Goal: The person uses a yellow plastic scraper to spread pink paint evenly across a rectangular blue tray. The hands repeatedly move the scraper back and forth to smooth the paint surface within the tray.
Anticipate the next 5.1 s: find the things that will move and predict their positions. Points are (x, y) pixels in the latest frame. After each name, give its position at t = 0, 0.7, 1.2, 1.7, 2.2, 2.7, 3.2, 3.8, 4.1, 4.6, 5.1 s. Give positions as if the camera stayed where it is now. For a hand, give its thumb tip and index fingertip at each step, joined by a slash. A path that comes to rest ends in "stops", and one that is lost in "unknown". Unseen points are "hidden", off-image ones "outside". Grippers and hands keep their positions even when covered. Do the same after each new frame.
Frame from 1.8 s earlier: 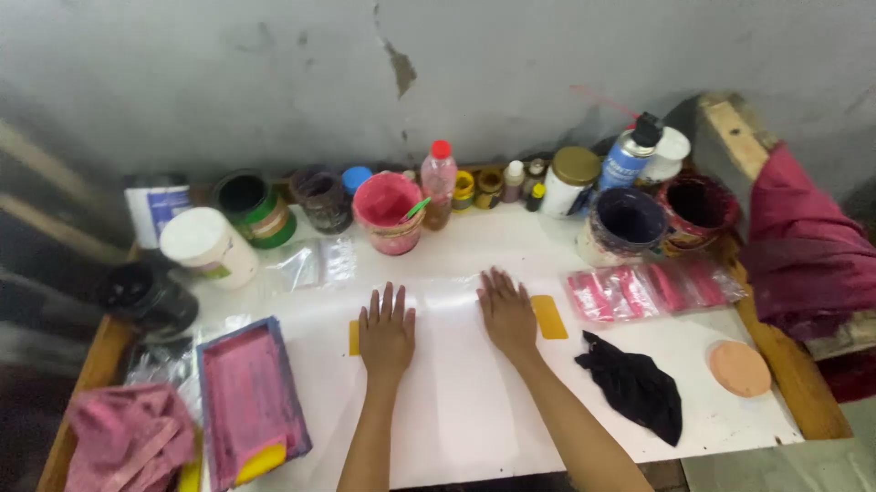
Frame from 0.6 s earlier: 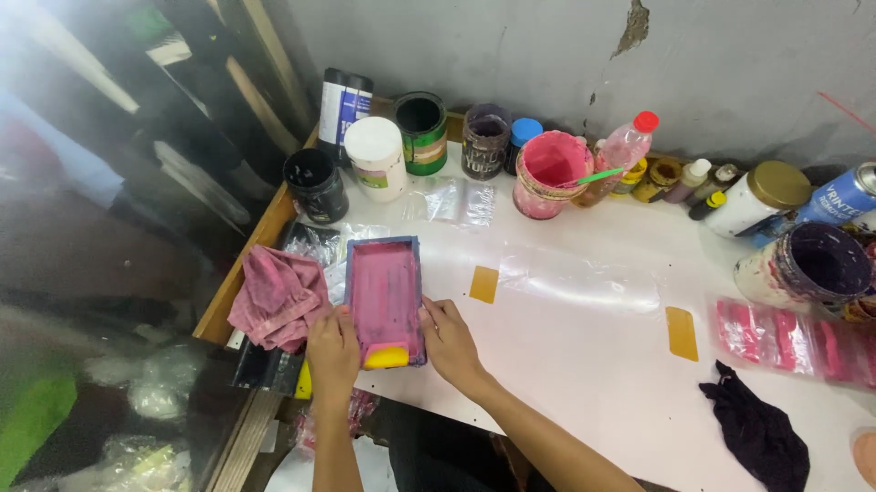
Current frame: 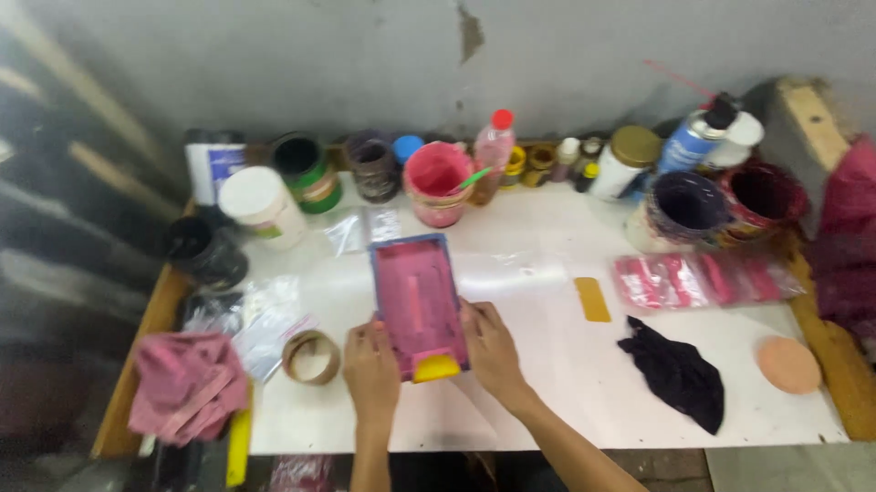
blue rectangular tray with pink paint: (420, 305) (529, 280) (525, 281) (521, 282) (552, 282) stops
yellow plastic scraper: (435, 365) (542, 328) (541, 332) (532, 334) (566, 332) (568, 331) (569, 332) (574, 328) (574, 328) (567, 330) (565, 311)
left hand: (378, 328)/(377, 315) (497, 286)/(494, 286) (490, 290)/(491, 285) (478, 286)/(481, 288) (519, 287)/(517, 288) (523, 292)/(520, 278) (524, 293)/(520, 278) (547, 300)/(529, 270) (559, 344)/(533, 274) (565, 350)/(532, 276) (567, 354)/(532, 272)
right hand: (466, 313)/(454, 300) (588, 286)/(566, 275) (595, 293)/(569, 277) (582, 315)/(568, 280) (613, 302)/(596, 282) (611, 300)/(597, 283) (615, 295)/(597, 284) (626, 300)/(605, 284) (617, 319)/(604, 303) (577, 345)/(572, 329) (566, 314)/(563, 308)

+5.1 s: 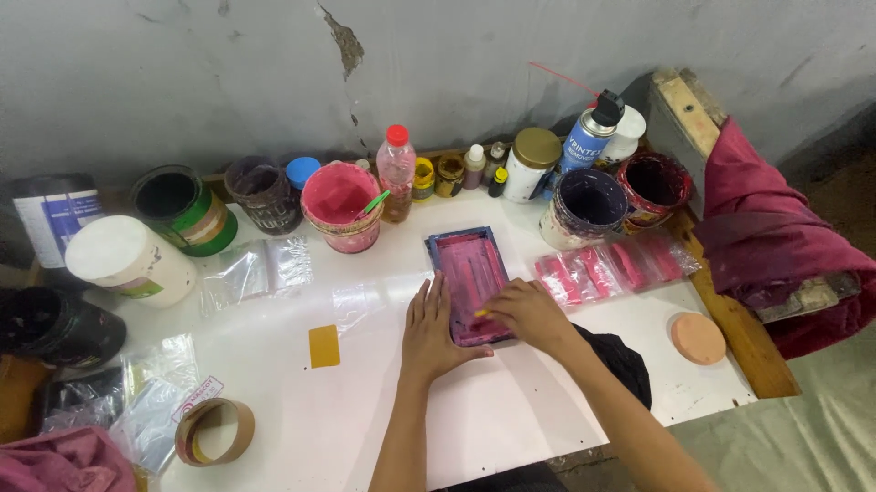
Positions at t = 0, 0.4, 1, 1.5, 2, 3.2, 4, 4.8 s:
yellow plastic scraper: (487, 313) (482, 241) (474, 256) (486, 297) (474, 312) (469, 261) (454, 253) (453, 241)
right hand: (489, 316)/(485, 310) (480, 246)/(478, 242) (476, 257)/(474, 255) (493, 302)/(493, 301) (476, 317)/(480, 320) (464, 262)/(476, 272) (449, 256)/(460, 267) (453, 244)/(461, 255)

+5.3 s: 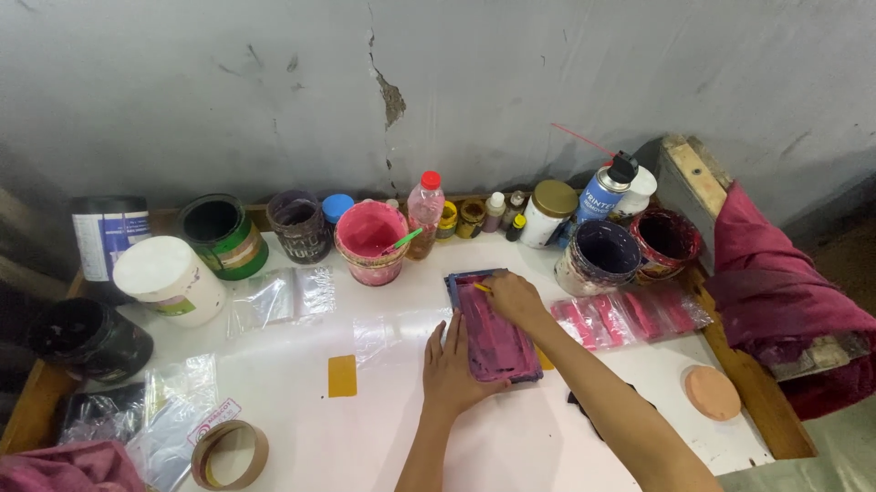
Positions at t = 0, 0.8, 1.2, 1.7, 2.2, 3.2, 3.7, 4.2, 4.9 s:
yellow plastic scraper: (485, 288) (501, 352) (500, 332) (471, 286) (486, 337) (484, 283) (495, 311) (507, 349) (504, 308)
right hand: (491, 291)/(485, 290) (515, 365)/(499, 355) (508, 330)/(492, 334) (479, 288)/(470, 284) (494, 337)/(481, 337) (494, 286)/(481, 279) (503, 318)/(491, 309) (516, 354)/(509, 354) (495, 316)/(504, 316)

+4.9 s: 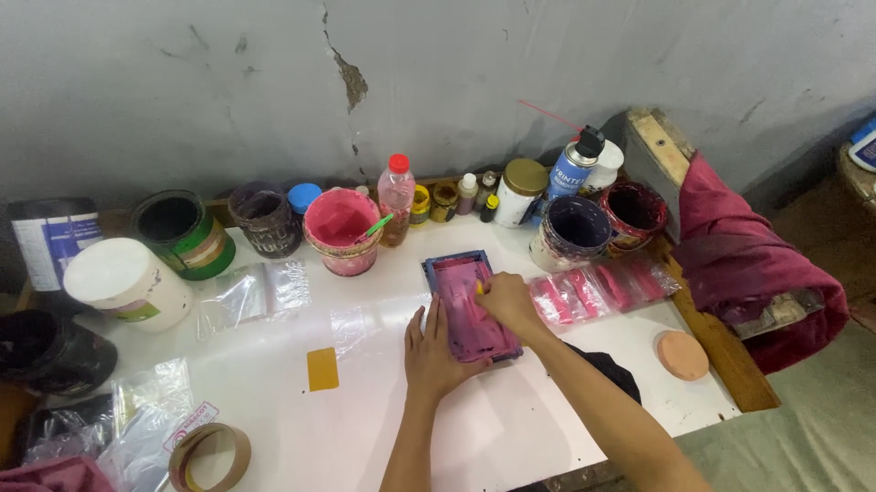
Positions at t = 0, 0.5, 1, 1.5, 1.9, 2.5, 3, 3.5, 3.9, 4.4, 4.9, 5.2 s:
yellow plastic scraper: (480, 290) (462, 291) (468, 294) (475, 302) (458, 314) (461, 288) (464, 285) (474, 326) (484, 344) (466, 272) (477, 307) (484, 330)
right hand: (472, 298)/(481, 297) (457, 298)/(467, 296) (469, 302)/(479, 302) (474, 309)/(484, 309) (462, 319)/(466, 321) (456, 293)/(469, 296) (474, 288)/(465, 285) (488, 333)/(470, 325) (500, 349)/(480, 346) (466, 274)/(457, 271) (482, 314)/(473, 305) (488, 338)/(485, 332)

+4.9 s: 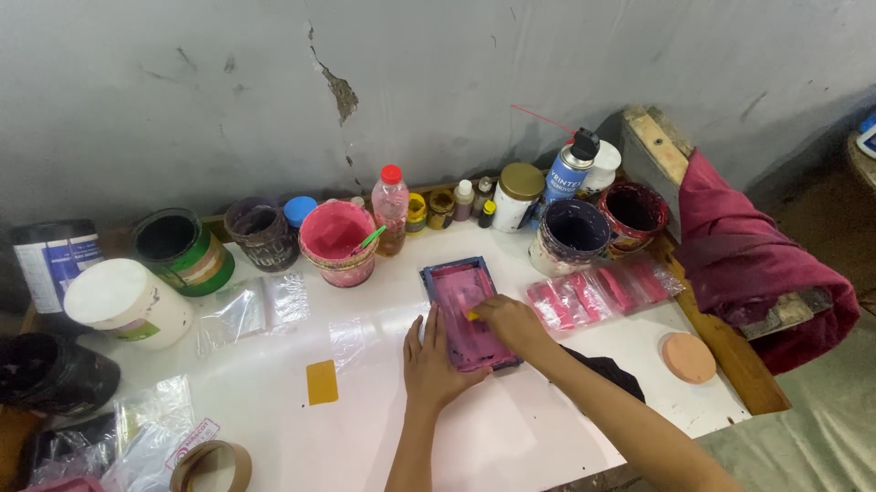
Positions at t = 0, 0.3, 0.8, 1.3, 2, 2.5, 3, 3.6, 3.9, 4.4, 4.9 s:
yellow plastic scraper: (476, 314) (484, 338) (485, 337) (486, 338) (484, 339) (476, 296) (458, 297) (480, 349) (468, 282) (456, 282) (468, 320)
left hand: (490, 370)/(439, 310) (493, 369)/(438, 309) (492, 366)/(450, 322) (449, 355)/(443, 337) (441, 316)/(434, 290) stops
right hand: (482, 322)/(473, 313) (488, 346)/(485, 340) (487, 347)/(485, 341) (487, 345)/(484, 344) (489, 345)/(485, 345) (476, 305)/(469, 302) (461, 298)/(455, 299) (487, 352)/(478, 352) (467, 285)/(462, 285) (455, 281)/(453, 283) (470, 319)/(463, 323)

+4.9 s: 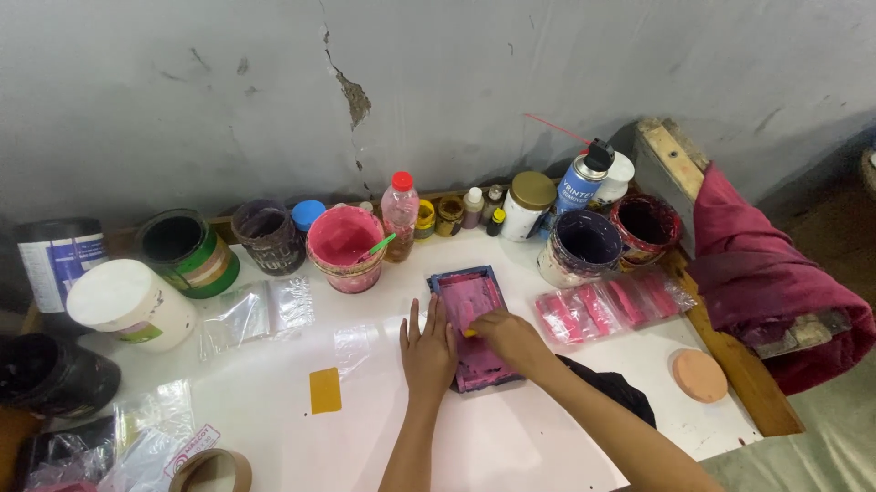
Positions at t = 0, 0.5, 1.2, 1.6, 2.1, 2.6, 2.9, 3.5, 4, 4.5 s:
yellow plastic scraper: (475, 331) (482, 322) (481, 317) (495, 358) (492, 313) (472, 306) (457, 312) (459, 295) (461, 282) (469, 323)
right hand: (477, 330)/(470, 333) (485, 327)/(477, 326) (489, 319)/(478, 318) (501, 359)/(492, 359) (486, 324)/(494, 326) (466, 311)/(476, 313) (460, 318)/(464, 317) (458, 298)/(465, 305) (462, 286)/(462, 285) (471, 323)/(465, 322)

